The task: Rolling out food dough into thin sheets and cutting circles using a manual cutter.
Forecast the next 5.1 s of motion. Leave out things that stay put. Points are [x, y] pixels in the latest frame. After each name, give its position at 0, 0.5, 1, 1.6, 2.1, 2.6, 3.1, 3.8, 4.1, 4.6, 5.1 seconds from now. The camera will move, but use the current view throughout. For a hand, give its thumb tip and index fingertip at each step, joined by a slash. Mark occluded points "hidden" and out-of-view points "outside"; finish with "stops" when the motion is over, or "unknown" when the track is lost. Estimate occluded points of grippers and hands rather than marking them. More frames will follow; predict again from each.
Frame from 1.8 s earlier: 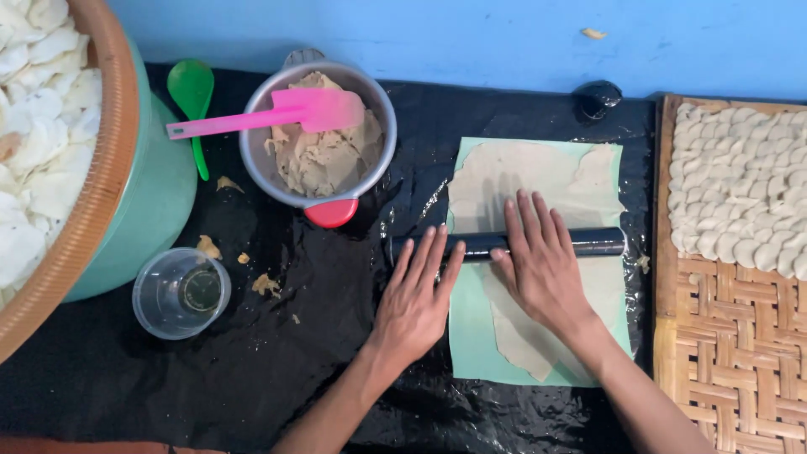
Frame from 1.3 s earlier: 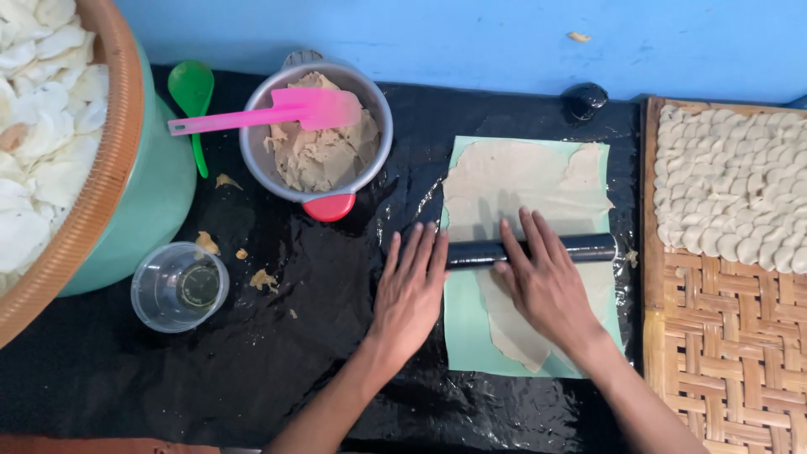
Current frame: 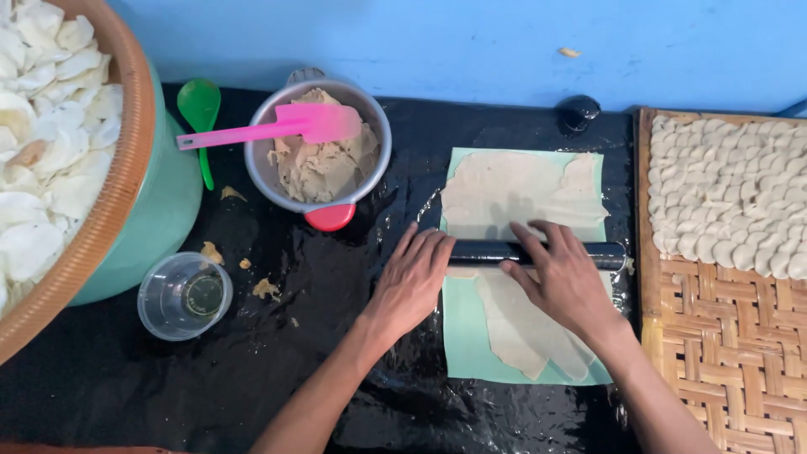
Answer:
black rolling pin: [509, 252] [508, 195] [510, 246] [513, 247] [517, 294] [515, 296] [510, 241] [512, 279] [516, 241] stops
left hand: [438, 266]/[447, 237] [454, 154]/[434, 121] [446, 266]/[431, 222] [456, 227]/[433, 189] [452, 316]/[444, 271] [458, 318]/[459, 286] [461, 246]/[444, 205] [458, 310]/[453, 262] [433, 230]/[412, 182] [303, 130]/[279, 106] [292, 133]/[280, 129]
right hand: [505, 266]/[518, 225] [516, 149]/[531, 118] [512, 266]/[529, 219] [506, 222]/[520, 180] [507, 316]/[527, 266] [507, 370]/[491, 350] [514, 232]/[526, 191] [525, 295]/[543, 247] [530, 220]/[549, 181] [466, 200]/[472, 174] [362, 164]/[398, 126]

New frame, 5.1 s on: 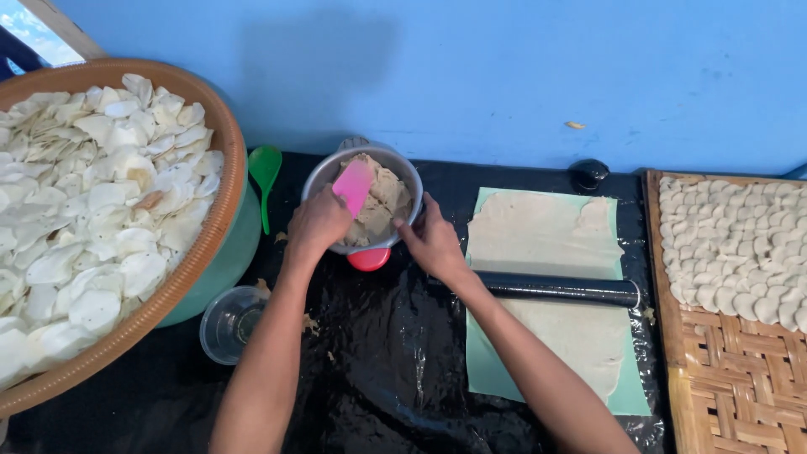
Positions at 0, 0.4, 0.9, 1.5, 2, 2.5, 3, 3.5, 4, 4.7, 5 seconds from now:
pink spatula: [338, 204] [341, 215] [356, 208] [335, 230] [338, 227] [352, 234] [359, 256] [436, 334] [437, 336] [391, 273] [354, 233]
metal dough pot with red handle: [362, 199] [358, 198] [360, 200] [353, 214] [351, 217] [354, 220] [366, 215] stops
small lump of dough: hidden hidden hidden hidden hidden [377, 178] [403, 190] [494, 305] [498, 314] stops
left hand: [342, 199]/[331, 195] [353, 197]/[358, 214] [365, 189]/[370, 199] [347, 204]/[353, 227] [345, 205]/[355, 218] [361, 206]/[362, 236] [374, 230]/[372, 260] [453, 336]/[455, 318] [432, 352]/[460, 314] [403, 286]/[403, 250] [394, 245]/[393, 213]
right hand: [398, 223]/[428, 192] [392, 227]/[427, 191] [397, 229]/[428, 190] [395, 228]/[427, 191] [396, 231]/[425, 192] [397, 236]/[425, 197] [429, 236]/[435, 217] [523, 243]/[541, 217] [520, 239]/[534, 219] [520, 242]/[531, 225] [523, 247]/[529, 229]

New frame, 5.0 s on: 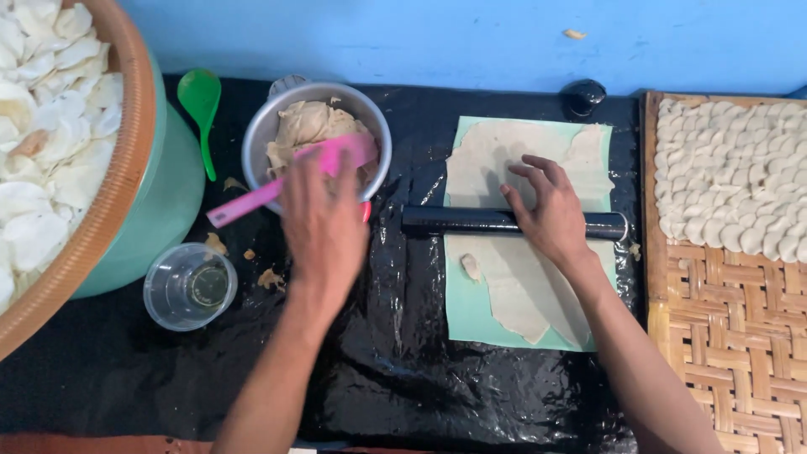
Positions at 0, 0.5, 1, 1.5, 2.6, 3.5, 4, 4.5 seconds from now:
black rolling pin: [513, 222] [513, 220] [496, 274] [494, 246] [494, 309] [490, 241] [490, 289] [490, 244]
green mat with rolled dough sheet: [531, 232] [531, 232] [531, 232] [531, 232] [531, 232] [531, 232] [531, 232] [525, 199]
left hand: [351, 190]/[348, 150] [452, 229]/[470, 201] [444, 287]/[453, 257] [464, 231]/[447, 190] [452, 322]/[451, 288] [457, 213]/[436, 172] [444, 312]/[446, 266] [450, 262]/[448, 222]
right hand: [506, 188]/[514, 167] [524, 202]/[526, 183] [513, 266]/[522, 237] [509, 202]/[531, 166] [526, 333]/[538, 297] [509, 205]/[529, 166] [513, 322]/[533, 264] [518, 324]/[540, 233]

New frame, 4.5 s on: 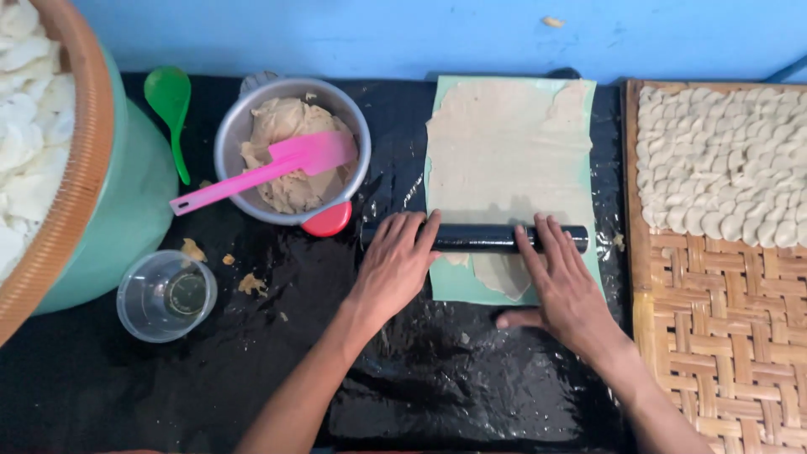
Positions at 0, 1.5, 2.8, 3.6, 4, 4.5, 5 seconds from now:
black rolling pin: [477, 237] [483, 252] [482, 238] [488, 292] [477, 233] [475, 226] [480, 275]
green mat with rolled dough sheet: [512, 189] [508, 186] [508, 186] [508, 186] [508, 186] [508, 186] [491, 194]
left hand: [436, 257]/[434, 215] [456, 267]/[436, 219] [456, 227]/[435, 187] [432, 298]/[441, 275] [444, 248]/[437, 203] [452, 244]/[437, 209] [447, 289]/[452, 251]
right hand: [506, 317]/[527, 226] [519, 247]/[529, 202] [521, 214]/[528, 179] [524, 298]/[543, 264] [510, 240]/[524, 198] [626, 266]/[633, 252] [561, 325]/[567, 317]

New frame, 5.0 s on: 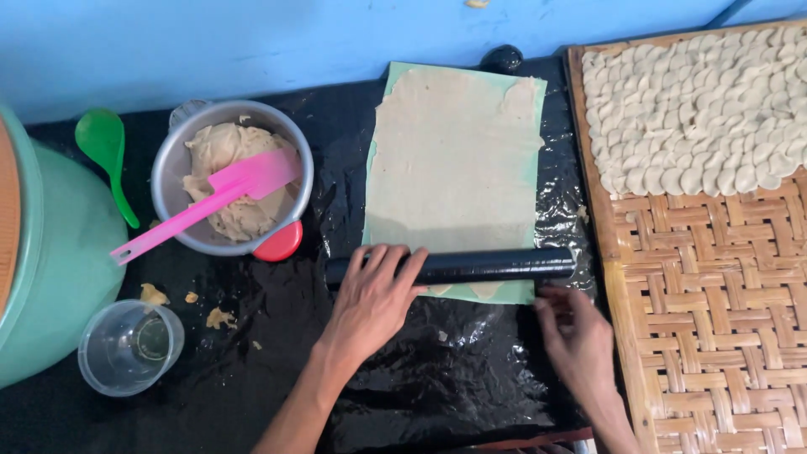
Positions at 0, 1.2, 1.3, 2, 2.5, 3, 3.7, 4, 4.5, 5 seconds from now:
black rolling pin: [450, 267] [460, 212] [459, 219] [447, 268] [394, 170] [368, 132] [337, 143] stops
green mat with rolled dough sheet: [454, 180] [459, 167] [459, 167] [459, 167] [481, 174] [501, 246] [508, 263] [498, 265] [497, 266] [498, 273]
small black round cutter: [502, 59] [502, 59] [502, 59] [502, 59] [502, 59] [502, 59] [531, 41] [502, 73] [453, 202] [433, 207]
left hand: [419, 288]/[417, 248] [438, 194]/[423, 152] [439, 211]/[427, 170] [412, 280]/[429, 257] [385, 227]/[363, 207] [372, 176]/[354, 140] [397, 165]/[405, 152] [397, 167]/[396, 165] [405, 178]/[404, 160] [391, 173]/[395, 166]
right hand: [542, 303]/[547, 293] [528, 189]/[550, 158] [528, 210]/[555, 175] [569, 312]/[592, 285] [554, 286]/[557, 266] [617, 333]/[622, 316] [514, 63]/[519, 22] [490, 81]/[514, 44] [438, 211]/[467, 195] [426, 221]/[442, 178]

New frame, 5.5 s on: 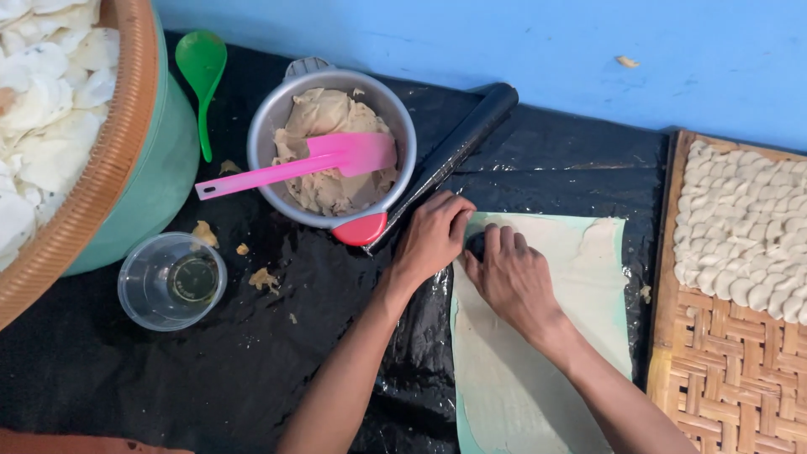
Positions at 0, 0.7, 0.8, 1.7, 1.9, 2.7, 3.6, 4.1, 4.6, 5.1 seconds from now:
small black round cutter: [477, 246] [485, 243] [486, 245] [525, 243] [517, 241] [519, 235] [515, 232] [569, 241] [551, 237] [547, 231]
right hand: [464, 256]/[491, 238] [467, 256]/[490, 237] [469, 255]/[492, 233] [506, 251]/[532, 228] [497, 246]/[525, 222] [495, 236]/[526, 232] [491, 240]/[519, 228] [547, 241]/[577, 222] [526, 244]/[553, 225] [522, 233]/[553, 225]

